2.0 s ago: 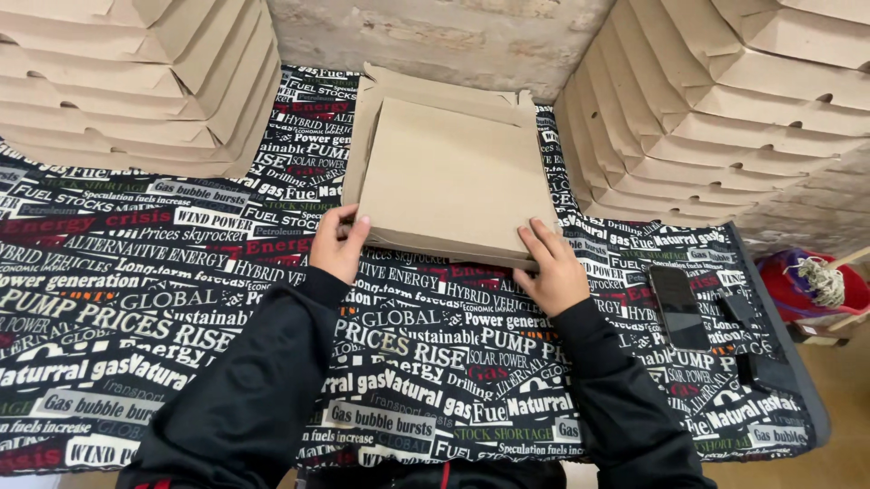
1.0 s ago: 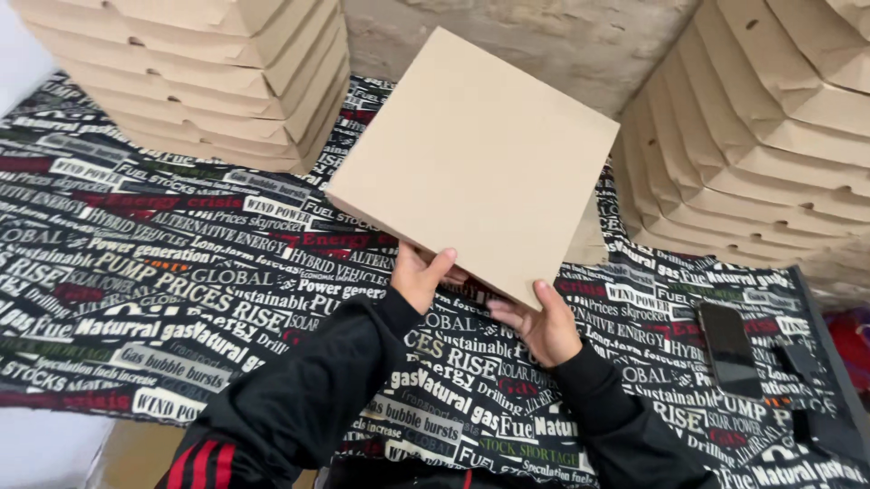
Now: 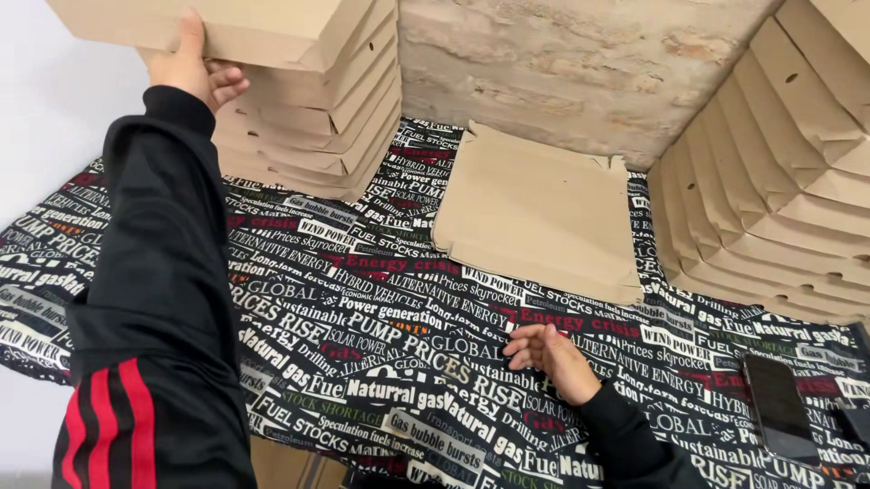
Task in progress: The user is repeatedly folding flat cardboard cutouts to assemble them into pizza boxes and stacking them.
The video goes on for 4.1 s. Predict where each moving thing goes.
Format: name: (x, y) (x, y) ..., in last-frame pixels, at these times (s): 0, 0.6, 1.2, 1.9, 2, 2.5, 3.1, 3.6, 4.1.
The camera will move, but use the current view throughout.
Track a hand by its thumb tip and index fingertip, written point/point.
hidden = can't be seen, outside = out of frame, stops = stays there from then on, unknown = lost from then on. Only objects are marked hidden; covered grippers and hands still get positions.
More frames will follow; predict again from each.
closed cardboard pizza box: (217, 20) (252, 18) (270, 26) (279, 37) (279, 37) (279, 37) (279, 37) hidden hidden
left hand: (184, 14)/(194, 40) (301, 30)/outside (338, 44)/(254, 15) (313, 67)/(259, 57) (310, 81)/(258, 63) (334, 122)/(287, 100) (340, 157)/(302, 140) (382, 215)/(347, 192) (436, 255)/(433, 235)
right hand: (554, 325)/(513, 335) (545, 332)/(511, 338) (539, 334)/(510, 340) (536, 333)/(509, 338) (535, 335)/(510, 340) (534, 336)/(510, 340) (525, 343)/(505, 343) (521, 346)/(505, 342) (539, 331)/(536, 327)

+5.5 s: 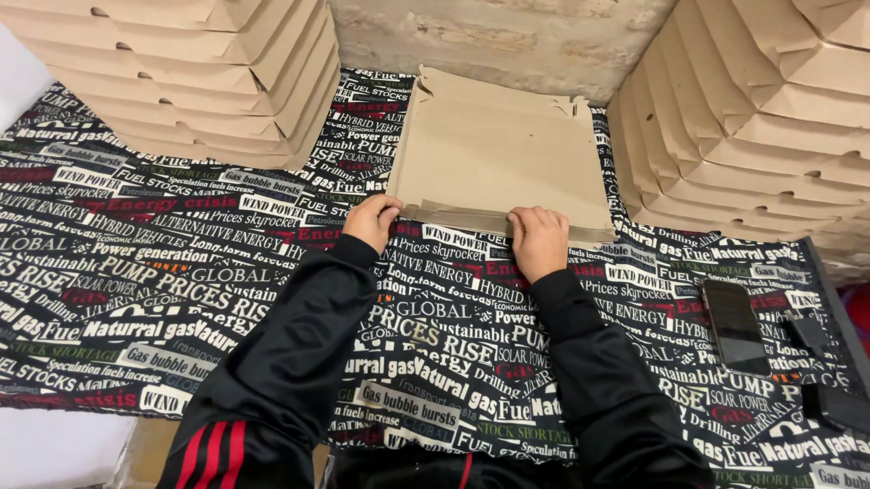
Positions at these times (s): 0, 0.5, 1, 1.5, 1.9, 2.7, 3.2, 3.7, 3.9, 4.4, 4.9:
left hand: (396, 208)/(400, 206) (408, 210)/(410, 202) (410, 215)/(408, 206) (421, 224)/(426, 207) (422, 232)/(428, 207) (419, 216)/(413, 212) (433, 214)/(429, 211) (430, 212)/(427, 212) (429, 214)/(426, 215) (434, 215)/(431, 217) (422, 204)/(421, 199)

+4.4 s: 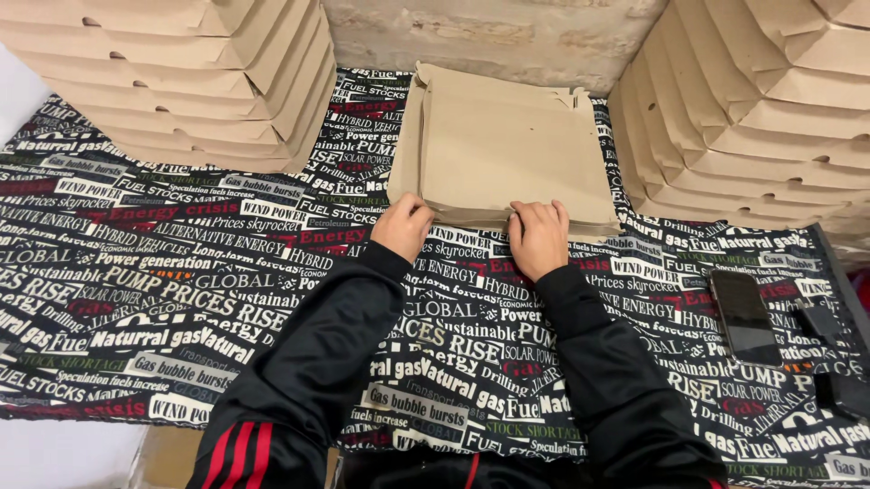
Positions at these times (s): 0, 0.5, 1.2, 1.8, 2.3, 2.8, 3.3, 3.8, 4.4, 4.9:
cardboard pizza box cutout: (511, 151) (510, 150) (482, 181) (497, 169) (494, 155) (498, 152) (498, 152) (499, 150) (510, 152) (509, 152)
left hand: (432, 213)/(429, 215) (420, 202)/(419, 197) (384, 204)/(388, 196) (440, 225)/(430, 223) (363, 198)/(368, 187) (395, 214)/(396, 210) (400, 207)/(398, 206) (399, 204)/(396, 205) (436, 207)/(426, 203) (439, 209)/(428, 208)
right hand: (513, 221)/(512, 211) (499, 225)/(510, 212) (501, 232)/(520, 243) (484, 257)/(486, 256) (527, 238)/(528, 238) (493, 243)/(480, 230) (485, 249)/(477, 219) stops

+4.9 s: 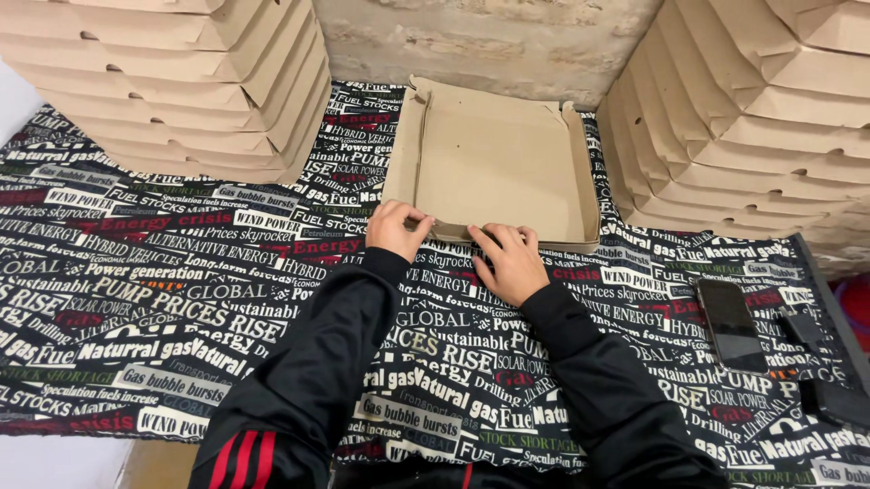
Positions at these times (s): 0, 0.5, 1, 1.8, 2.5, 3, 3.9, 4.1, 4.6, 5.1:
cardboard pizza box cutout: (500, 166) (501, 168) (502, 167) (459, 190) (474, 178) (492, 166) (494, 165) (499, 166) stops
left hand: (432, 220)/(421, 220) (409, 235)/(407, 222) (426, 229)/(420, 223) (366, 205)/(374, 184) (454, 244)/(452, 237) (391, 225)/(391, 221) (408, 216)/(407, 213) (413, 216)/(413, 213) (376, 217)/(387, 208) (411, 218)/(407, 215)
right hand: (475, 263)/(470, 232) (474, 263)/(463, 237) (476, 262)/(465, 235) (479, 265)/(468, 267) (485, 259)/(477, 244) (509, 241)/(506, 234) (510, 239)/(503, 230) (511, 241)/(502, 233) (504, 242)/(494, 225) (490, 249)/(481, 232)

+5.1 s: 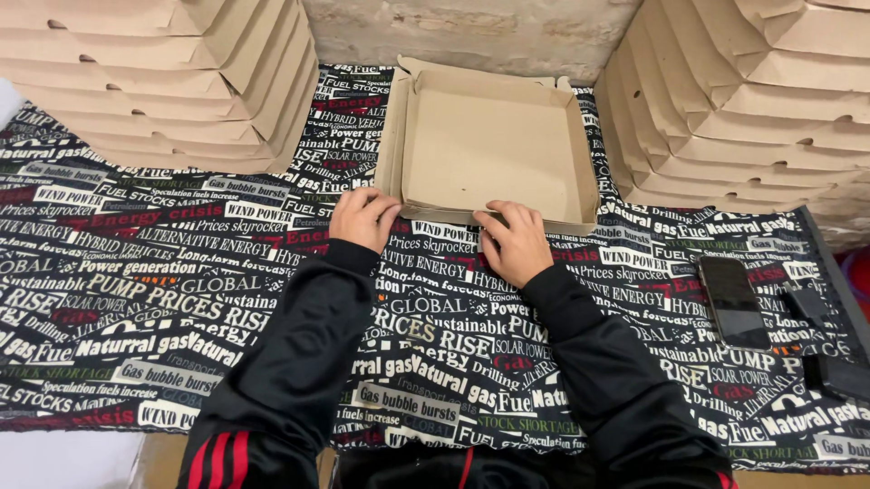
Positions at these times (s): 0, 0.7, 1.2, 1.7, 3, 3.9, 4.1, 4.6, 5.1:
cardboard pizza box cutout: (495, 147) (498, 148) (497, 148) (496, 147) (472, 154) stops
left hand: (401, 205)/(398, 202) (413, 209)/(409, 209) (414, 209)/(407, 210) (398, 201)/(398, 194) (390, 213)/(387, 210) (380, 220)/(380, 220) (390, 219)/(387, 216) (408, 220)/(406, 215) (383, 228)/(384, 219)
right hand: (483, 234)/(474, 217) (483, 236)/(475, 217) (483, 237)/(475, 218) (482, 237)/(481, 210) (499, 229)/(502, 219) (497, 224)/(507, 224) (494, 226)/(504, 225) stops

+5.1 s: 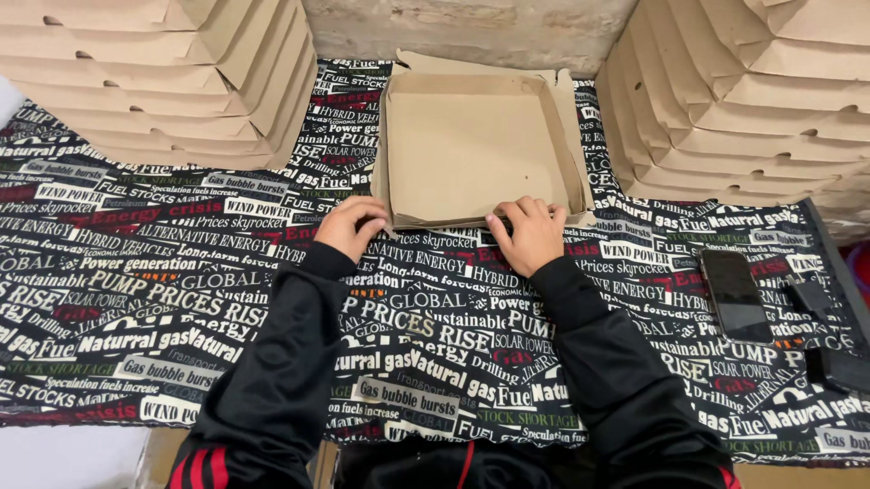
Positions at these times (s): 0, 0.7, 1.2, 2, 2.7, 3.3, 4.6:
left hand: (382, 223)/(384, 214) (386, 223)/(384, 219) (404, 220)/(397, 218) (400, 227)/(395, 217) (407, 224)/(398, 219) (411, 225)/(403, 214) (422, 243)/(405, 235)
right hand: (490, 220)/(500, 215) (491, 218)/(502, 217) (490, 217)/(501, 217) (491, 218)/(500, 217) (490, 217)/(500, 219) (453, 213)/(449, 209) (423, 200)/(431, 199)

